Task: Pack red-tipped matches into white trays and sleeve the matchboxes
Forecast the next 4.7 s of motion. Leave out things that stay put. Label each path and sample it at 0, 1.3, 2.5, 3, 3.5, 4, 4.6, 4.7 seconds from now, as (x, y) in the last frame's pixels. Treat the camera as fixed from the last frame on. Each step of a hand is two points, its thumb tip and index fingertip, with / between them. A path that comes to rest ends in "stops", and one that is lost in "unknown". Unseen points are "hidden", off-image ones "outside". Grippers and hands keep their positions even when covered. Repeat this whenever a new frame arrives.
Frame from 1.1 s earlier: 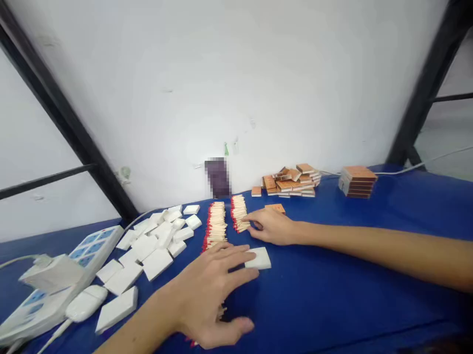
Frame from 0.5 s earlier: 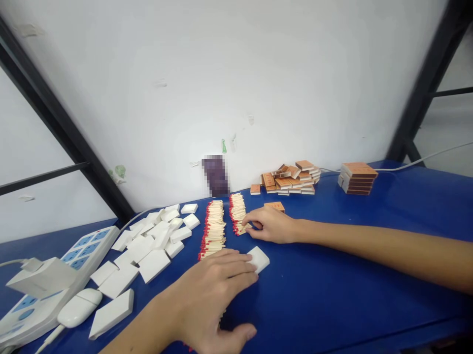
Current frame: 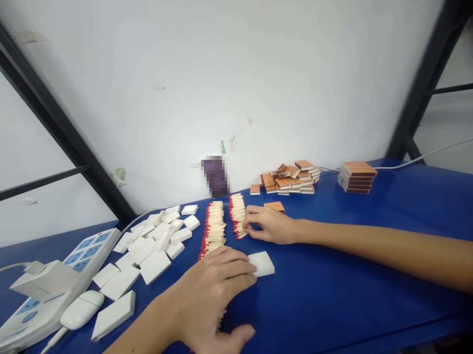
left hand: (248, 331)/(264, 289) (241, 282)/(246, 278) (243, 285)/(247, 281) (242, 286)/(245, 282) (241, 286)/(244, 282) (242, 287)/(246, 281) stops
right hand: (247, 231)/(245, 233) (249, 231)/(246, 233) (252, 239)/(252, 241) (249, 240)/(250, 240) (251, 240)/(251, 241) (250, 236)/(249, 242) stops

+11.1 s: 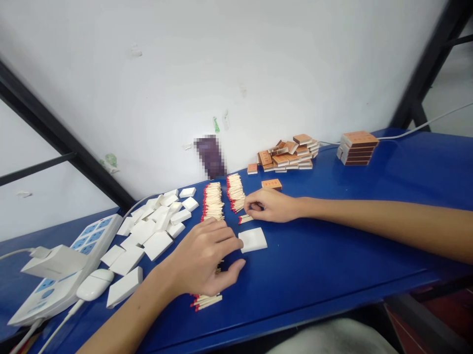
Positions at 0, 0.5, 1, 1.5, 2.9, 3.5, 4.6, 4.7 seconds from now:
right hand: (252, 213)/(252, 217) (248, 210)/(243, 213) (249, 210)/(242, 209) (249, 212)/(243, 214) (251, 209)/(241, 211) (250, 210)/(249, 214) (249, 217)/(255, 222) (249, 216)/(253, 221)

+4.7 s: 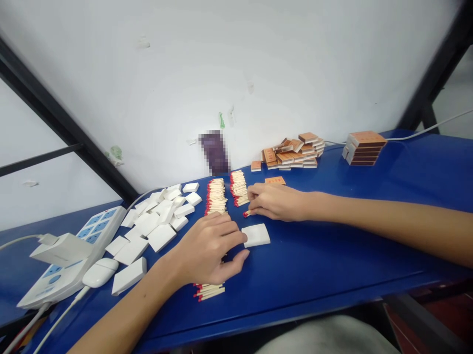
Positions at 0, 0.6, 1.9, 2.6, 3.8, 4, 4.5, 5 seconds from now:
white matchbox tray: (256, 235) (256, 235) (253, 237) (253, 230) (257, 240) (257, 243) (257, 242) (262, 248)
bunch of red-tipped matches: (250, 212) (247, 212) (251, 241) (262, 246) stops
left hand: (246, 250)/(247, 247) (247, 251)/(247, 248) (252, 246)/(245, 239) (246, 239)/(242, 226) (253, 252)/(247, 237) (253, 256)/(248, 239) (252, 254)/(246, 239) (255, 260)/(250, 243)
right hand: (252, 212)/(256, 217) (256, 213)/(252, 215) (256, 238)/(265, 249) (256, 210)/(260, 217) (246, 200)/(244, 204) (250, 204)/(247, 205) (252, 205)/(246, 206) (251, 206)/(251, 208)

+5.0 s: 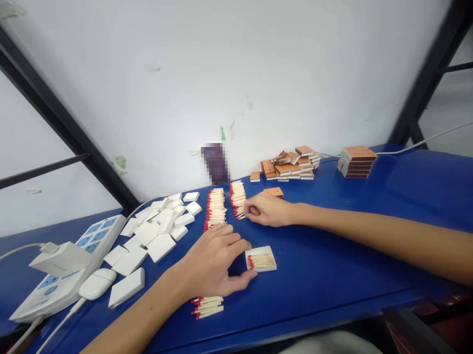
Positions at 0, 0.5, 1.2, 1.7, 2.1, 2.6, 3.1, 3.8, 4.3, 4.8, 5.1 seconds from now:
right hand: (251, 216)/(250, 219) (248, 217)/(241, 215) (248, 216)/(245, 221) (247, 219)/(248, 221) (246, 218)/(247, 219) (246, 217)/(252, 223) (246, 218)/(243, 222) (248, 218)/(241, 219) stops

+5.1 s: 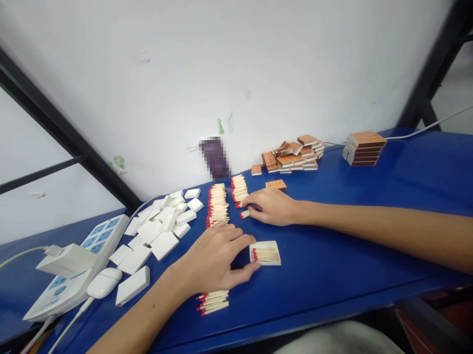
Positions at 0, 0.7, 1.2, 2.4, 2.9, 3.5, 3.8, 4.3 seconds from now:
right hand: (250, 210)/(245, 211) (251, 209)/(251, 213) (250, 209)/(251, 214) (250, 208)/(252, 212) (250, 214)/(257, 217) (255, 214)/(261, 218) (263, 214)/(260, 218) (262, 216)/(257, 219)

